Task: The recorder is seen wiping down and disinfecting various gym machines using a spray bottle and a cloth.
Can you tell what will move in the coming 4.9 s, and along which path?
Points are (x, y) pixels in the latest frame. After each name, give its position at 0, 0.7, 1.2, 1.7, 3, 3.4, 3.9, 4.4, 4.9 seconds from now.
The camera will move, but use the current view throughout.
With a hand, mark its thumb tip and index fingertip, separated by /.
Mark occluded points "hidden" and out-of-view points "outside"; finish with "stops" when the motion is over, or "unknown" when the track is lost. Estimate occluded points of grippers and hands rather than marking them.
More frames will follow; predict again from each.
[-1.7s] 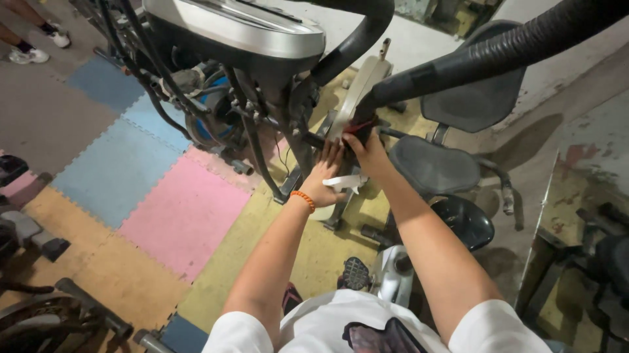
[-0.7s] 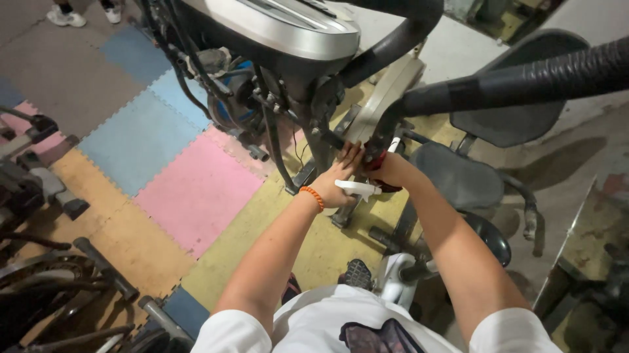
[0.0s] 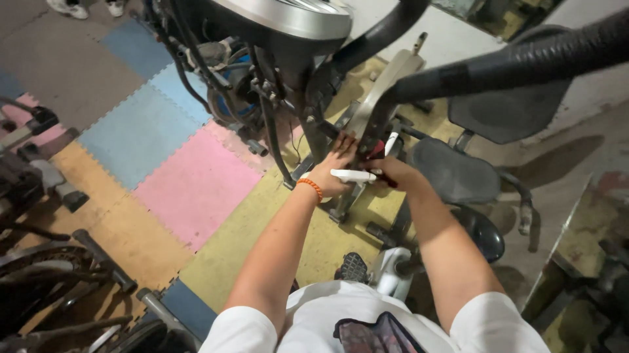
white spray bottle: (351, 180) (316, 182) (308, 184) (309, 180) (285, 198) (241, 187) (252, 193) (287, 209) (298, 200)
red cleaning cloth: (378, 157) (331, 145) (325, 137) (331, 131) (298, 180) (248, 163) (245, 164) (223, 160) (270, 135)
left hand: (349, 188)/(357, 141) (322, 188)/(322, 146) (317, 188)/(321, 156) (313, 188)/(322, 157) (296, 205)/(274, 151) (251, 179)/(245, 154) (260, 191)/(249, 158) (231, 159)/(237, 149) (277, 131)/(280, 131)
right hand: (366, 167)/(370, 167) (341, 166)/(344, 132) (338, 139)/(340, 120) (335, 140)/(343, 141) (312, 186)/(306, 163) (270, 185)/(276, 176) (247, 198)/(279, 173) (281, 195)/(301, 171) (286, 184)/(290, 168)

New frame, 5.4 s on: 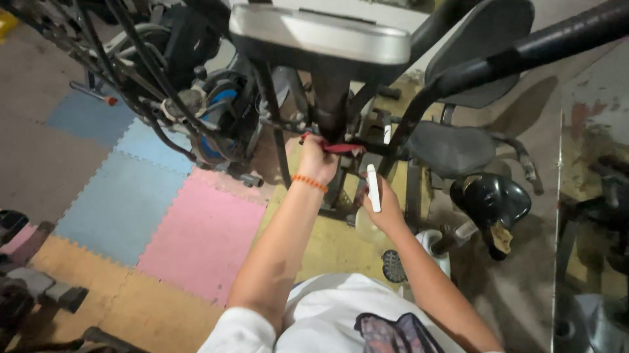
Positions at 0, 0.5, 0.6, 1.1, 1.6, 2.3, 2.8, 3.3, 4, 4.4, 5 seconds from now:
white spray bottle: (371, 206) (375, 210) (376, 205) (370, 209) (325, 208) (329, 193) (328, 193) (302, 191) (252, 177) (245, 144) (215, 105)
red cleaning cloth: (332, 147) (334, 151) (339, 146) (311, 145) (248, 141) (297, 124) (289, 124) (282, 137) (232, 124) (221, 102) (204, 70)
left hand: (317, 134)/(319, 131) (320, 146)/(318, 146) (325, 147)/(318, 147) (294, 149)/(289, 142) (264, 157)/(268, 156) (315, 141)/(314, 132) (319, 131)/(310, 118) (279, 154)/(276, 152) (237, 141)/(240, 142) (228, 121)/(227, 118) (204, 88)/(199, 72)
right hand: (356, 196)/(361, 175) (364, 197)/(366, 178) (363, 197)/(366, 177) (353, 196)/(359, 184) (310, 189)/(306, 175) (314, 180)/(314, 164) (312, 174)/(312, 160) (289, 177)/(288, 161) (244, 164)/(243, 145) (234, 132)/(234, 114) (202, 92)/(210, 81)

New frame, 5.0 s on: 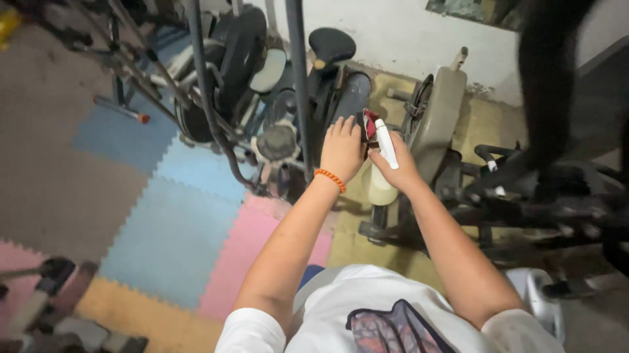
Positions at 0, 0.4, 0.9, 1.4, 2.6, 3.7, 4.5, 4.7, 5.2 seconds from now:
white spray bottle: (384, 169) (357, 131) (354, 99) (354, 110) (352, 105) (353, 40) (388, 81) (392, 78) (385, 60)
red cleaning cloth: (369, 126) (349, 92) (333, 76) (337, 95) (327, 90) (328, 31) hidden hidden hidden
left hand: (363, 145)/(357, 126) (336, 95)/(337, 80) (325, 79)/(317, 69) (316, 69)/(312, 66) (302, 30)/outside outside (392, 22)/outside (392, 19)/outside (384, 11)/outside
right hand: (369, 153)/(376, 139) (345, 115)/(351, 108) (338, 97)/(329, 74) (339, 106)/(339, 99) (332, 100)/(330, 74) (330, 36)/(323, 30) (371, 75)/(363, 66) (375, 72)/(365, 59) (367, 57)/(358, 37)

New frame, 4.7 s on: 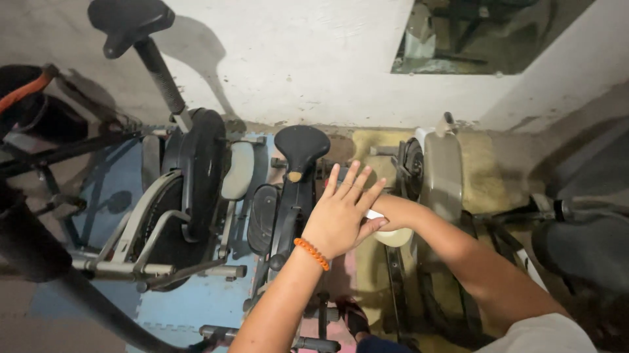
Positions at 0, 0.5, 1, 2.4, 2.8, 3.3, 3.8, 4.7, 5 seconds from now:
white spray bottle: (390, 229) (378, 220) (341, 198) (232, 330) (238, 350) (264, 333) (303, 317) (359, 324) (362, 305)
red cleaning cloth: hidden hidden (308, 160) outside outside outside outside outside outside
left hand: (386, 223)/(383, 180) (370, 210)/(364, 166) (328, 203)/(305, 160) outside outside outside outside outside outside
right hand: (367, 226)/(350, 207) (354, 217)/(335, 192) (320, 195)/(309, 166) outside outside outside outside outside (373, 338)/outside

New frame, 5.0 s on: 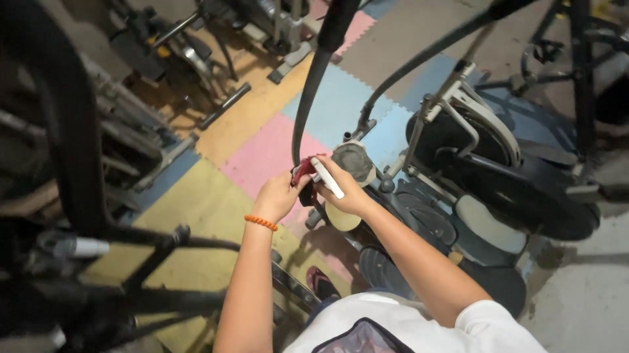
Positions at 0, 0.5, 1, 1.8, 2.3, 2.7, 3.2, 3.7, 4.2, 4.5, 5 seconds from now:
white spray bottle: (336, 196) (358, 243) (358, 283) (337, 312) (316, 330) (311, 318) (302, 325) (300, 335) (306, 314) (298, 310) (280, 293)
red cleaning cloth: (305, 176) (316, 230) (310, 270) (282, 306) (269, 331) (261, 318) (251, 342) (253, 344) (260, 320) (256, 319) (233, 298)
left hand: (306, 178)/(299, 187) (316, 228)/(306, 236) (303, 267)/(295, 263) (280, 303)/(279, 291) (260, 325)/(256, 317) (256, 312)/(247, 301) (244, 347)/(235, 337) (245, 343)/(237, 333) (253, 315)/(245, 305) (254, 315)/(246, 304) (234, 299)/(226, 289)
right hand: (313, 188)/(312, 154) (336, 239)/(328, 205) (334, 279)/(317, 244) (313, 310)/(281, 281) (292, 330)/(256, 308) (290, 319)/(255, 292) (282, 331)/(245, 311) (280, 339)/(240, 322) (285, 318)/(248, 297) (281, 315)/(244, 294) (262, 304)/(226, 280)

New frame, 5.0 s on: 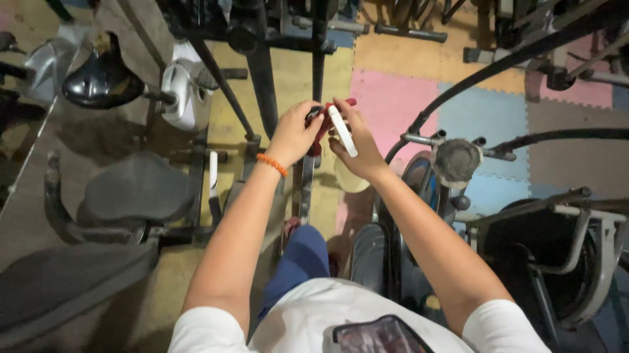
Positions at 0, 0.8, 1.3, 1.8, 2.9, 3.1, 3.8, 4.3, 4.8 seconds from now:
white spray bottle: (348, 153) (310, 70) (292, 78) (292, 70) (282, 39) outside (347, 2) (344, 6) outside
red cleaning cloth: (322, 120) (282, 42) (273, 47) (273, 43) outside outside hidden hidden hidden
left hand: (323, 120)/(323, 111) (277, 37)/(273, 33) (279, 43)/(272, 40) (273, 38)/(270, 38) outside outside outside outside outside
right hand: (331, 145)/(335, 102) (291, 63)/(286, 25) (272, 63)/(274, 37) (275, 62)/(276, 24) (263, 29)/(255, 0) outside outside outside outside

